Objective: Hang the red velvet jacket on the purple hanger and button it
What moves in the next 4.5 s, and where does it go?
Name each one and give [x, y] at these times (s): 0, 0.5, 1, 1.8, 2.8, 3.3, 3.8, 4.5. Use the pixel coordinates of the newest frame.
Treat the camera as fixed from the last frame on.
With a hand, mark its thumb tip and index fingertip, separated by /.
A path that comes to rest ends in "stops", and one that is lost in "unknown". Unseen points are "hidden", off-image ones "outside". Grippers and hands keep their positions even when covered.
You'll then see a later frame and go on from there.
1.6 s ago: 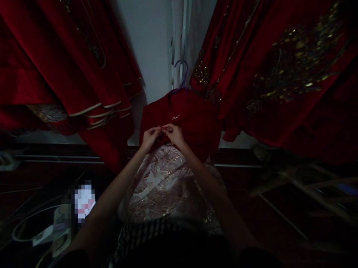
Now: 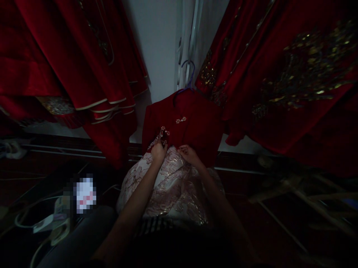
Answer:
left hand: [166, 143]/[163, 142] [165, 145]/[160, 141] [161, 145]/[161, 145] [170, 152]/[169, 150] [170, 151]/[170, 151] [171, 152]/[172, 152] [173, 154]/[174, 152] [173, 155]/[175, 153]
right hand: [179, 150]/[180, 149] [182, 147]/[186, 145] [183, 141]/[185, 138] [172, 149]/[170, 146] [174, 149]/[171, 146] [173, 150]/[172, 146] [175, 152]/[173, 147] [175, 152]/[175, 149]

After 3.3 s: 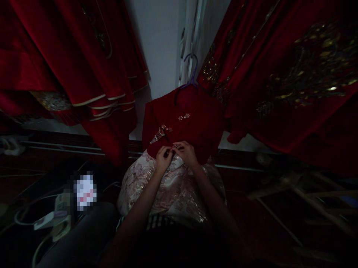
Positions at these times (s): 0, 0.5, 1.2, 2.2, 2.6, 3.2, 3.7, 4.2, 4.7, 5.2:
left hand: [172, 150]/[173, 150] [174, 152]/[175, 150] [174, 153]/[175, 151] [174, 151]/[174, 148] [174, 151]/[173, 149] [174, 151]/[174, 150] [175, 153]/[175, 152] [174, 144]/[177, 148] [168, 129]/[170, 129] [175, 127]/[174, 133]
right hand: [174, 148]/[173, 144] [176, 150]/[174, 145] [176, 151]/[176, 147] [181, 149]/[180, 148] [178, 151]/[178, 148] [179, 151]/[178, 148] [179, 152]/[178, 149] [180, 153]/[180, 147] [182, 150]/[182, 147] [181, 152]/[183, 150]

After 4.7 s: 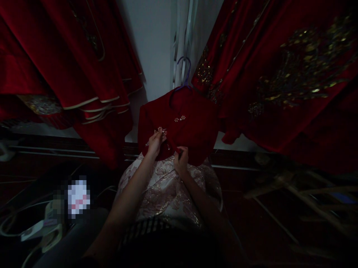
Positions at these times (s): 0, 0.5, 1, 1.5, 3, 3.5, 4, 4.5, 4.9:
red velvet jacket: [179, 125] [179, 126] [180, 126] [180, 125] [149, 157] stops
pink brocade dress: [169, 188] [169, 188] [169, 188] [169, 188] [174, 173] [175, 174] stops
left hand: [163, 130]/[165, 131] [170, 129]/[169, 135] [185, 121]/[182, 119] [180, 119]/[181, 119] [165, 160]/[158, 164] [160, 107]/[160, 100] [149, 108]/[146, 111] [183, 123]/[182, 124] [183, 135]/[183, 136]
right hand: [177, 152]/[178, 149] [176, 153]/[178, 151] [177, 154]/[180, 155] [181, 136]/[183, 135] [216, 109]/[215, 113] [216, 107]/[214, 106] [229, 115]/[227, 115] [219, 116]/[216, 116] [236, 112]/[234, 113]

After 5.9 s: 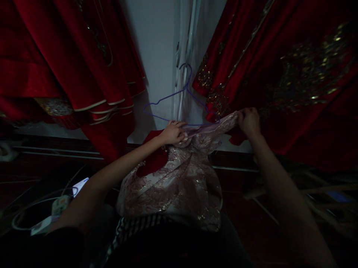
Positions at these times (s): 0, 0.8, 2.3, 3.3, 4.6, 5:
red velvet jacket: [154, 160] [154, 160] [149, 150] [153, 126] [154, 120] [167, 113]
left hand: [184, 135]/[183, 136] [156, 112]/[156, 115] [154, 123]/[153, 124] [168, 93]/[165, 95] [165, 102]/[165, 104] [163, 107]/[163, 107]
right hand: [239, 111]/[237, 113] [215, 104]/[215, 106] [214, 105]/[214, 107] [212, 109]/[212, 109] unknown

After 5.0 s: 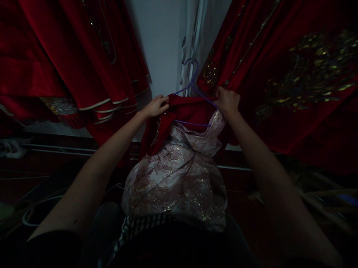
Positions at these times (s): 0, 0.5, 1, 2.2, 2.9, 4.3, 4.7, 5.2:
red velvet jacket: [175, 113] [183, 114] [188, 114] [189, 120] [189, 119] [189, 122] stops
left hand: [168, 106]/[168, 106] [173, 111]/[173, 109] [172, 110]/[171, 109] [185, 128]/[184, 124] [187, 126]/[185, 123] [186, 132]/[187, 126] unknown
right hand: [215, 98]/[218, 96] [225, 116]/[230, 111] [188, 123]/[188, 126] [190, 124]/[188, 121] [190, 124]/[189, 121] [194, 146]/[194, 141] [200, 165]/[197, 163] [204, 161]/[201, 155]

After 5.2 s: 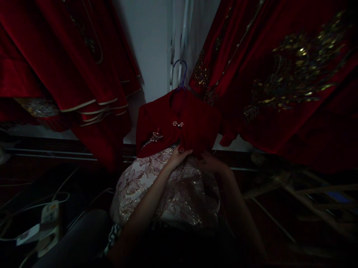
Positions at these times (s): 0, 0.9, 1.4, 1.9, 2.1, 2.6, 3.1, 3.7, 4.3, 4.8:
left hand: [193, 150]/[191, 145] [183, 145]/[185, 151] [181, 144]/[181, 149] [160, 132]/[156, 128] [156, 129]/[155, 128] [159, 132]/[158, 129] [158, 132]/[158, 130] [160, 149]/[160, 144] [160, 146]/[159, 141] [163, 150]/[160, 148]
right hand: [195, 163]/[193, 156] [186, 150]/[187, 140] [181, 151]/[185, 146] [186, 148]/[185, 144] [178, 141]/[176, 135] [161, 131]/[159, 128] [163, 129]/[163, 128] [173, 152]/[175, 147] [171, 143]/[172, 138] [167, 151]/[167, 148]

